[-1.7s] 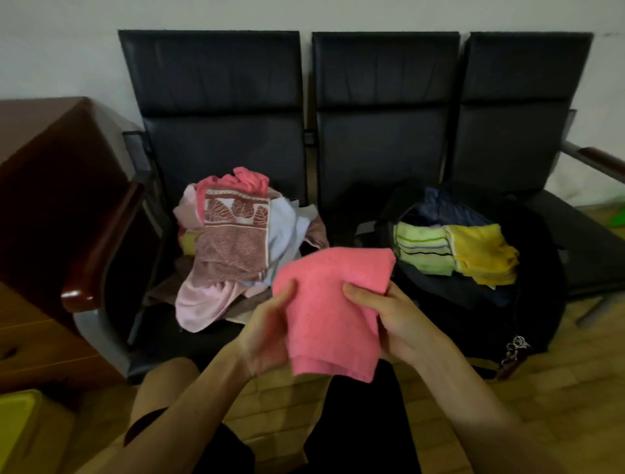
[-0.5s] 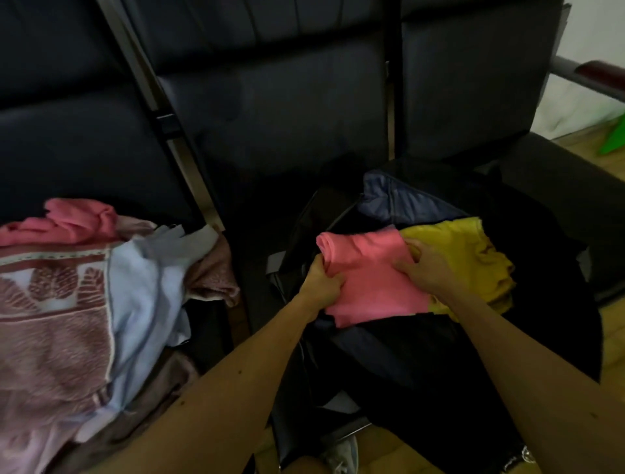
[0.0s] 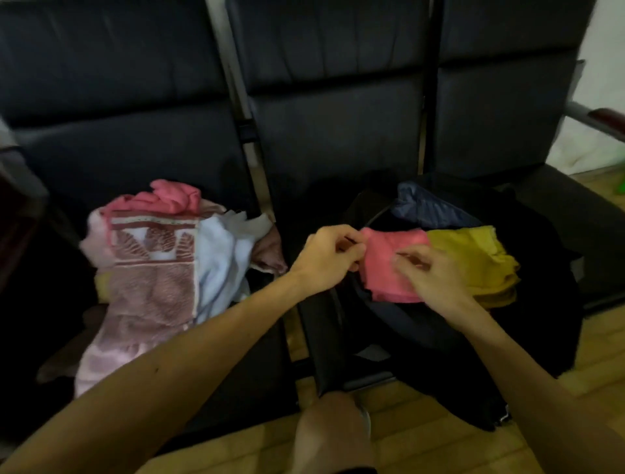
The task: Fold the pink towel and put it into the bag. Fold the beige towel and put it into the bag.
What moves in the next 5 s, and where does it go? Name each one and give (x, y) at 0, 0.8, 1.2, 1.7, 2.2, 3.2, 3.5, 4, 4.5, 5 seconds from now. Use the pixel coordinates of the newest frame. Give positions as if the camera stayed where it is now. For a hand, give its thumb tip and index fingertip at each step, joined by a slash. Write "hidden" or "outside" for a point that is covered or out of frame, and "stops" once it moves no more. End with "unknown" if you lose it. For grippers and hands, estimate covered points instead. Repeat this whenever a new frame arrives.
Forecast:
beige towel: hidden (185, 386) (182, 383) (106, 363) outside (40, 472) (92, 471) outside outside outside
left hand: (359, 249)/(363, 245) (158, 412)/(173, 393) (171, 394)/(176, 389) (109, 309)/(115, 308) outside outside outside (9, 439)/(15, 446) (72, 457)/(89, 443) (53, 449)/(59, 459)
right hand: (393, 258)/(393, 256) (184, 406)/(194, 390) (180, 393)/(188, 391) (129, 300)/(140, 300) outside (220, 333)/(217, 356) (228, 350)/(201, 375) (172, 405)/(196, 442) (80, 443)/(88, 456) outside/(51, 468)

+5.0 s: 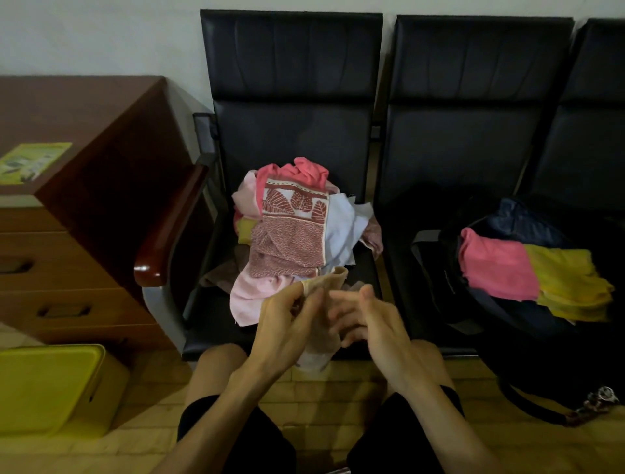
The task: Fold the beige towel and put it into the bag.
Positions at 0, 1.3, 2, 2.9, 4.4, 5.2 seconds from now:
beige towel: (320, 323) (332, 313) (358, 346) (364, 233) (338, 320) (338, 365)
left hand: (321, 289)/(332, 293) (297, 232)/(314, 240) (305, 279)/(333, 286) (309, 228)/(331, 214) (323, 277)/(311, 238) (324, 355)/(333, 331)
right hand: (359, 285)/(327, 297) (360, 291)/(350, 283) (365, 283)/(350, 277) (402, 236)/(387, 219) (359, 309)/(355, 286) (351, 353)/(356, 331)

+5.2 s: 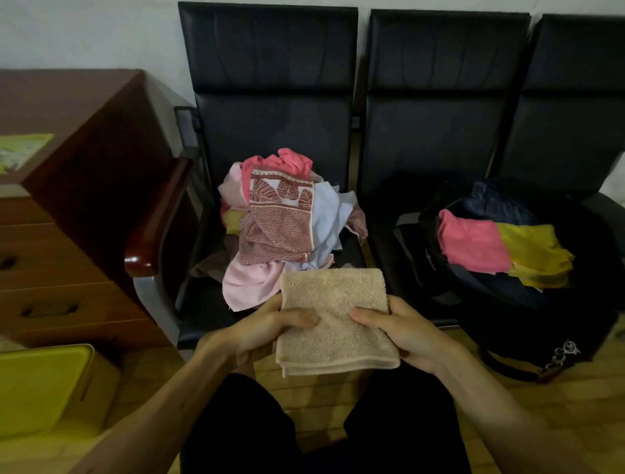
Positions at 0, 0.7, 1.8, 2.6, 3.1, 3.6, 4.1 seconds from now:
beige towel: (335, 321) (365, 319) (498, 299) (472, 291) (481, 280) stops
brown leaf-patterned towel: (278, 217) (278, 217) (278, 217) (278, 217) (278, 217) (278, 217) (265, 160)
left hand: (320, 319)/(327, 300) (326, 307)/(342, 307) (490, 290)/(482, 287) (454, 272)/(446, 271) (463, 261)/(455, 261) (329, 241)/(323, 248) (303, 252)/(303, 249)
right hand: (345, 314)/(348, 301) (399, 313)/(397, 313) (529, 290)/(540, 278) (492, 284)/(502, 283) (514, 275)/(518, 284) (354, 250)/(355, 249) (306, 247)/(307, 250)

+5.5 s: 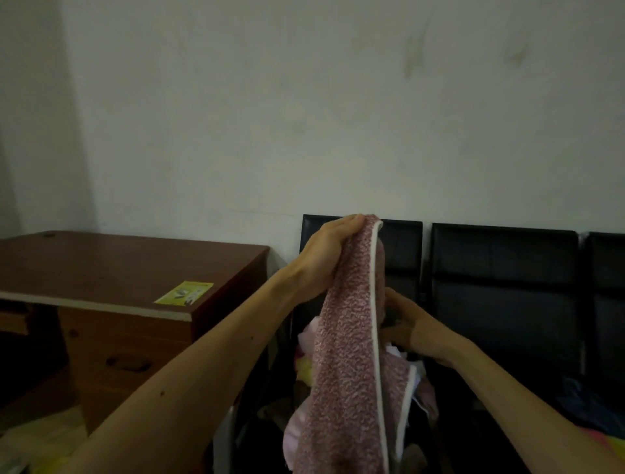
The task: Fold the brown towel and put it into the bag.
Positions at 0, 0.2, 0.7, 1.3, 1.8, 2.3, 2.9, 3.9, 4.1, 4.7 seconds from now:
brown leaf-patterned towel: (350, 362) (358, 367) (395, 381) (401, 374) (357, 377) (360, 397) (394, 419) (383, 461) (381, 466) outside
left hand: (362, 218)/(380, 236) (355, 219)/(375, 237) (358, 287)/(339, 281) (357, 297)/(368, 280) (395, 243)/(401, 256) (384, 276)/(381, 274) (323, 325)/(326, 328) (312, 347)/(318, 354) (315, 355)/(322, 360) (379, 398)/(381, 411)
right hand: (364, 334)/(359, 294) (370, 356)/(354, 320) (410, 264)/(401, 269) (412, 256)/(414, 264) (437, 271)/(416, 293) (438, 296)/(439, 299) (451, 312)/(465, 315) (459, 390)/(464, 407) (448, 410)/(446, 422) (396, 406)/(386, 411)

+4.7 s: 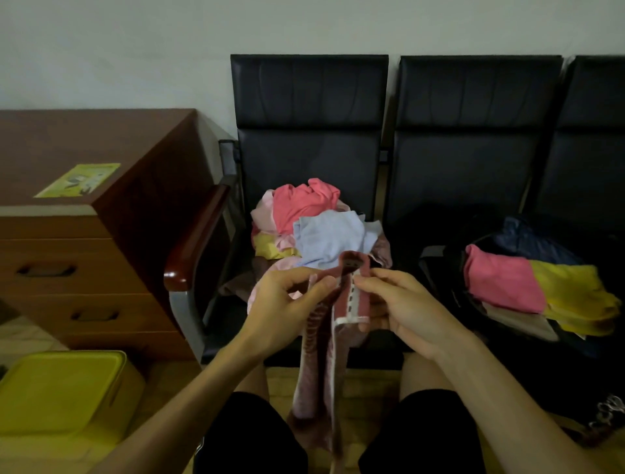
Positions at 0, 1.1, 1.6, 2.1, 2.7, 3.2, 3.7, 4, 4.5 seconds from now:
brown leaf-patterned towel: (327, 352) (316, 316) (334, 321) (350, 299) (352, 310) (349, 312) (340, 285) (340, 266) (322, 287)
left hand: (331, 273)/(334, 284) (294, 238)/(308, 243) (268, 234)/(285, 239) (309, 188)/(321, 194) (268, 214)/(325, 230) (327, 319)/(344, 308) (313, 244)/(324, 239) (319, 215)/(308, 219) (307, 203)/(315, 173)
right hand: (351, 277)/(340, 282) (350, 280)/(351, 260) (359, 243)/(365, 234) (374, 260)/(366, 239) (368, 248)/(347, 243) (407, 229)/(365, 234) (369, 226)/(359, 215) (385, 193)/(377, 196) (380, 191)/(390, 199)

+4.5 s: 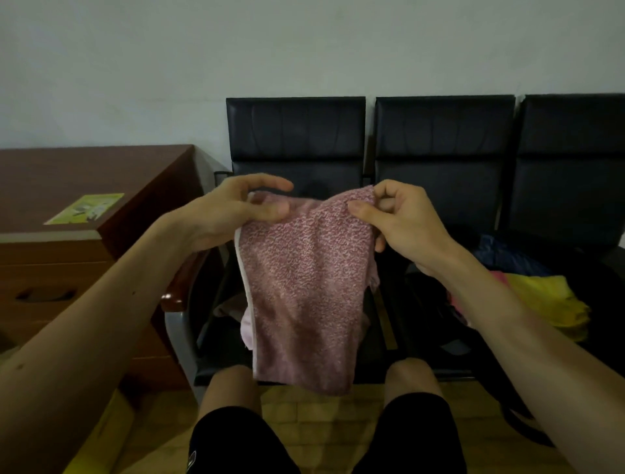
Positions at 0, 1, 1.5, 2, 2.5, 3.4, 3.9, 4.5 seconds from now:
brown leaf-patterned towel: (305, 288) (314, 281) (315, 288) (313, 286) (312, 308) (323, 298) (315, 250) (317, 238)
left hand: (290, 216)/(297, 193) (284, 226)/(280, 208) (291, 225)/(282, 210) (296, 224)/(295, 219) (276, 215)/(268, 207) (296, 263)/(300, 267) (280, 224)/(282, 210) (289, 199)/(292, 185)
right hand: (350, 206)/(359, 212) (353, 227)/(357, 199) (359, 231)/(368, 221) (369, 244)/(374, 238) (340, 295)/(330, 287) (353, 280)/(363, 255) (349, 230)/(355, 199) (366, 222)/(376, 210)

